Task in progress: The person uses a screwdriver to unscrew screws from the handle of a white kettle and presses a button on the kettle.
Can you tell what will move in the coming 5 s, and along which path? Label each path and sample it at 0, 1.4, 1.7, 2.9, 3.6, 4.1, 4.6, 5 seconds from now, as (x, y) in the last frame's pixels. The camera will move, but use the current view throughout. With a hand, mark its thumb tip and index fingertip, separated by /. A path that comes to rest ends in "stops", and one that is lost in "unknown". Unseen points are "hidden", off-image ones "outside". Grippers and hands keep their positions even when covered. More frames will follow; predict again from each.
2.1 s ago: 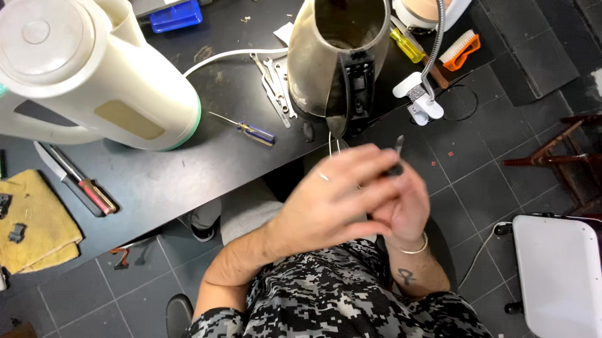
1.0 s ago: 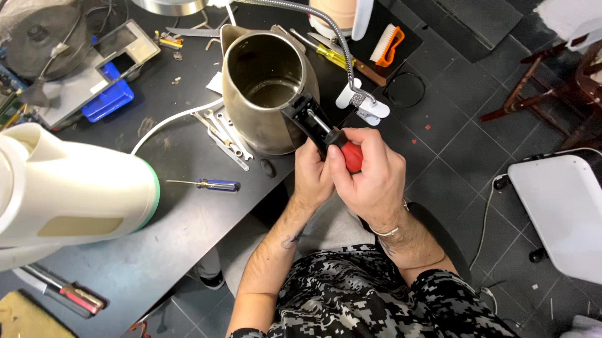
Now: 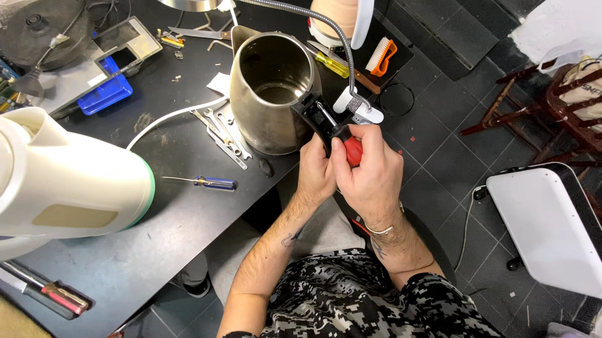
stubby red and black screwdriver: (345, 140) (354, 132) (351, 132) (350, 128) (347, 130) (347, 133) (349, 132) (352, 134)
right hand: (338, 140)/(350, 130) (351, 125)/(357, 116) (340, 125)/(351, 116) (339, 122)/(352, 112) (338, 127)/(346, 114) (342, 129)/(348, 117) (338, 130)/(351, 114) (342, 132)/(357, 115)

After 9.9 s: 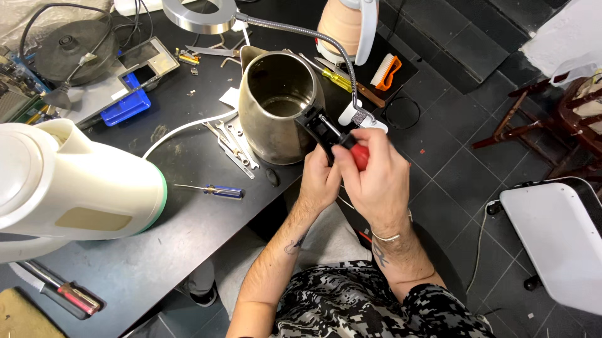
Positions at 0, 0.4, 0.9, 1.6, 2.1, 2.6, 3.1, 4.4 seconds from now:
left hand: (338, 150)/(344, 147) (339, 151)/(344, 149) (339, 150)/(344, 150) (335, 148)/(341, 150) (337, 148)/(342, 151) (341, 150)/(341, 146) (326, 136)/(319, 113) (320, 129)/(322, 114)

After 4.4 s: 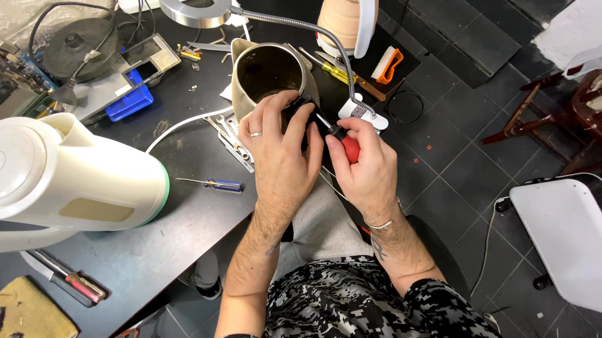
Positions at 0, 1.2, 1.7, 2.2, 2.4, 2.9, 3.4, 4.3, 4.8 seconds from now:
stubby red and black screwdriver: (343, 140) (341, 141) (339, 142) (341, 140) (340, 139) (341, 140) (342, 141) (327, 197) (253, 245)
left hand: (311, 123)/(313, 108) (309, 123)/(311, 106) (308, 118)/(310, 106) (303, 116)/(310, 105) (303, 118)/(309, 105) (307, 118)/(311, 105) (312, 120)/(314, 106) (305, 181)/(294, 163) (220, 240)/(206, 221)
right hand: (332, 135)/(340, 121) (332, 138)/(339, 124) (326, 140)/(344, 120) (325, 136)/(348, 122) (324, 137)/(345, 119) (325, 133)/(337, 128) (332, 134)/(336, 136) (310, 204)/(334, 212) (236, 255)/(264, 256)

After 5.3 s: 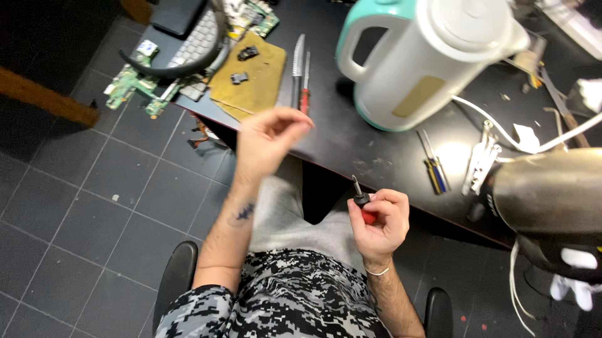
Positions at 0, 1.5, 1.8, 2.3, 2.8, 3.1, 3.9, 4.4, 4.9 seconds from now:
stubby red and black screwdriver: (363, 204) (328, 220) (340, 226) (383, 218) (383, 220) (391, 227) (441, 291) outside outside
stainless steel kettle with black handle: (550, 207) (550, 207) (550, 207) (550, 207) (550, 207) (550, 207) (550, 207) (550, 207) (583, 197)
left hand: (311, 126)/(309, 119) (357, 38)/outside (367, 38)/outside (361, 24)/outside (359, 23)/outside (364, 88)/(368, 61) (461, 238)/(466, 233) (590, 280)/outside outside
right hand: (352, 200)/(364, 212) (308, 220)/(313, 222) (316, 228)/(328, 233) (354, 218)/(374, 226) (358, 217)/(374, 226) (370, 222)/(378, 224) (413, 275)/(422, 296) outside outside

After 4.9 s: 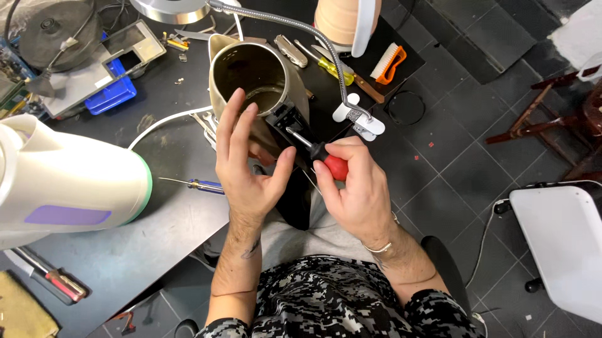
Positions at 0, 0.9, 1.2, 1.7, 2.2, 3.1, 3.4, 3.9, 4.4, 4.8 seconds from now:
stubby red and black screwdriver: (325, 159) (315, 155) (314, 154) (306, 148) (319, 153) (313, 154) (317, 153) (312, 155) (317, 153) (319, 152)
left hand: (291, 143)/(252, 107) (299, 144)/(264, 110) (300, 145)/(268, 109) (298, 148)/(268, 110) (299, 147)/(270, 107) (275, 141)/(265, 112) (277, 139)/(265, 109) (277, 136)/(265, 111) stops
right hand: (319, 162)/(330, 149) (309, 158)/(320, 143) (304, 159)/(315, 142) (302, 159)/(308, 147) (315, 156)/(317, 135) (308, 150)/(309, 128) (294, 154)/(315, 129) (306, 156)/(313, 135) (314, 148)/(321, 137) (303, 153)/(326, 135)

